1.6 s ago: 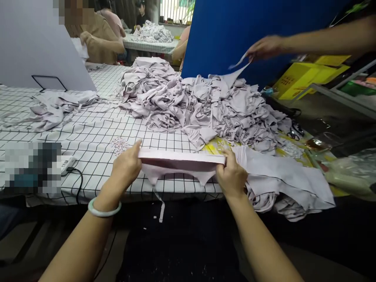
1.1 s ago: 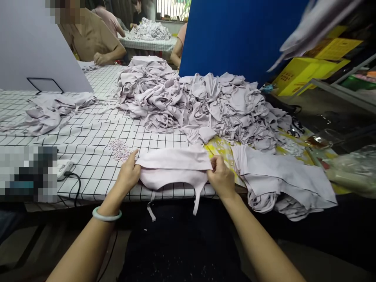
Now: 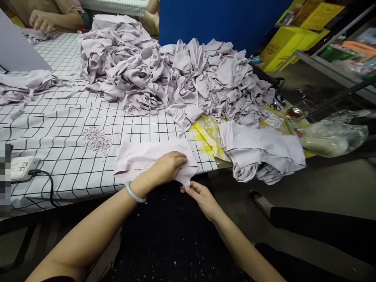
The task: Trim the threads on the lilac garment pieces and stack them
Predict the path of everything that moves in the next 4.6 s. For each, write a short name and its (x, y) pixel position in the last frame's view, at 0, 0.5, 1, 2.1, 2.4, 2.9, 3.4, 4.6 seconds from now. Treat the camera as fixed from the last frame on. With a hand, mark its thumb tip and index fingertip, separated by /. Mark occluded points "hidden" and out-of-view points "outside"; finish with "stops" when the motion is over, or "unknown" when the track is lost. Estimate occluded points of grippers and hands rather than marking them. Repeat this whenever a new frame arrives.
lilac strapped garment piece: (152, 161) (156, 162) (151, 161) (153, 155) (151, 150) (149, 148) (149, 147) (154, 166)
left hand: (181, 163)/(189, 162) (192, 186)/(198, 183) (192, 183)/(198, 183) (167, 169)/(171, 165) (165, 161)/(167, 163) (165, 160)/(165, 164) (165, 160)/(166, 163) (132, 187)/(135, 188)
right hand: (184, 186)/(181, 187) (219, 196)/(208, 195) (217, 126)/(209, 127) (178, 172)/(178, 179) (170, 166)/(169, 171) (171, 158)/(169, 163) (168, 159)/(167, 165) (199, 153)/(202, 155)

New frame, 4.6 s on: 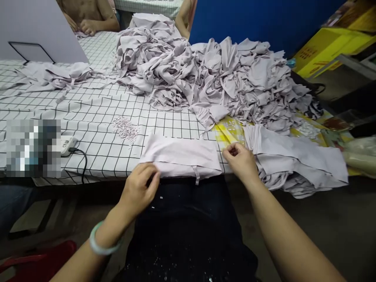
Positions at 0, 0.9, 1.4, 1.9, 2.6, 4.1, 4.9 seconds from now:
lilac strapped garment piece: (181, 157) (193, 156) (191, 157) (184, 152) (192, 144) (191, 152) (190, 146)
left hand: (160, 173)/(161, 174) (170, 189)/(167, 188) (160, 188)/(166, 180) (174, 172)/(174, 179) (171, 155)/(173, 151) (174, 163)/(179, 160) (173, 153)/(174, 157)
right hand: (224, 152)/(227, 155) (176, 167)/(165, 161) (170, 187)/(163, 187) (183, 144)/(181, 144) (178, 152)/(174, 162) (183, 167)/(181, 175) (178, 154)/(176, 160)

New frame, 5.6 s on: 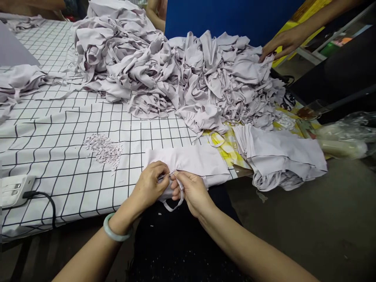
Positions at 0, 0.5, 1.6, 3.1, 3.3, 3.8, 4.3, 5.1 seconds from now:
lilac strapped garment piece: (186, 164) (187, 164) (186, 165) (331, 156) (285, 146) (293, 144) (289, 151) (289, 151)
lilac strapped garment piece: (203, 118) (203, 118) (203, 118) (203, 118) (203, 118) (203, 118) (203, 118) (189, 154)
left hand: (167, 174)/(169, 179) (168, 175)/(169, 179) (169, 173)/(169, 179) (308, 131)/(287, 131) (276, 129)/(264, 125) (282, 134)/(281, 126) (270, 154)/(270, 137) (140, 149)/(142, 146)
right hand: (174, 171)/(172, 177) (173, 173)/(171, 180) (171, 174)/(171, 183) outside (325, 135)/(324, 135) (315, 131)/(312, 121) (302, 132)/(305, 123) (220, 159)/(213, 156)

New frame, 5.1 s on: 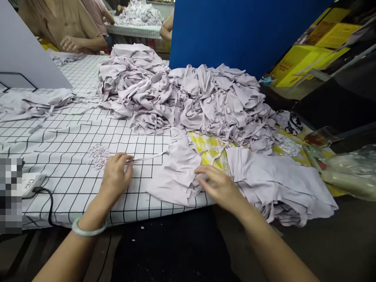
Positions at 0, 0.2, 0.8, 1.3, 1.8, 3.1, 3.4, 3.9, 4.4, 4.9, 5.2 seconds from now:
lilac strapped garment piece: (176, 171) (182, 169) (156, 190) (152, 193) (164, 269) (172, 176) (169, 184) (166, 186) (167, 180) (165, 177) (169, 178)
left hand: (130, 162)/(132, 160) (174, 189)/(171, 183) (132, 195)/(136, 198) (131, 199)/(135, 196) (94, 257)/(97, 256) (128, 185)/(133, 182) (123, 178)/(125, 182) (120, 188)/(122, 170) (135, 186)/(138, 168) (134, 173)/(131, 155) (146, 180)/(148, 164)
right hand: (197, 180)/(192, 176) (205, 170)/(196, 166) (178, 176)/(171, 166) (177, 202)/(170, 199) (219, 263)/outside (207, 171)/(213, 177) (205, 178)/(210, 179) (210, 182)/(207, 177) (208, 187)/(197, 165) (195, 159)/(194, 153) (193, 159)/(195, 159)

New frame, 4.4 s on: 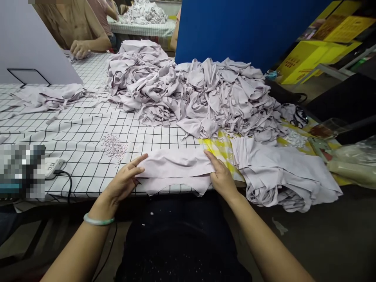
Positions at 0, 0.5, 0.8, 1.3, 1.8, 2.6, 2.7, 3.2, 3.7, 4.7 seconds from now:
lilac strapped garment piece: (175, 168) (173, 166) (177, 167) (175, 166) (173, 166) (173, 165) (173, 165) (173, 163) (175, 165) (169, 158)
left hand: (147, 169)/(148, 156) (146, 159)/(141, 144) (156, 166)/(157, 152) (157, 164)/(153, 149) (199, 187)/(209, 182) (207, 190)/(212, 190) (207, 189)/(211, 189) (204, 176)/(208, 169) (202, 190)/(197, 192) (186, 163)/(190, 168)
right hand: (215, 174)/(203, 153) (202, 149)/(200, 143) (200, 149)/(201, 149) (216, 161)/(212, 156) (213, 208)/(208, 203) (218, 151)/(218, 153) (218, 147)/(219, 148) (216, 146)/(210, 145) (202, 191)/(199, 194) (188, 167)/(190, 170)

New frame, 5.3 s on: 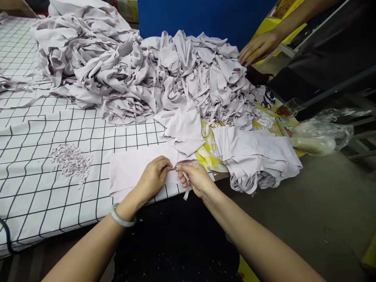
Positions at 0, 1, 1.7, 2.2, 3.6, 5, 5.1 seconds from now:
lilac strapped garment piece: (147, 164) (145, 164) (160, 177) (148, 187) (144, 189) (148, 172) (149, 169)
left hand: (167, 166)/(173, 169) (168, 163)/(174, 166) (129, 170)/(139, 166) (133, 224)/(141, 218) (132, 215)/(132, 221) (134, 180)/(139, 184) (133, 180)/(138, 184)
right hand: (178, 168)/(178, 170) (181, 173)/(180, 177) (177, 221)/(172, 220) (147, 255)/(142, 229) (136, 222)/(135, 226) (135, 184)/(136, 189) (134, 184)/(136, 190)

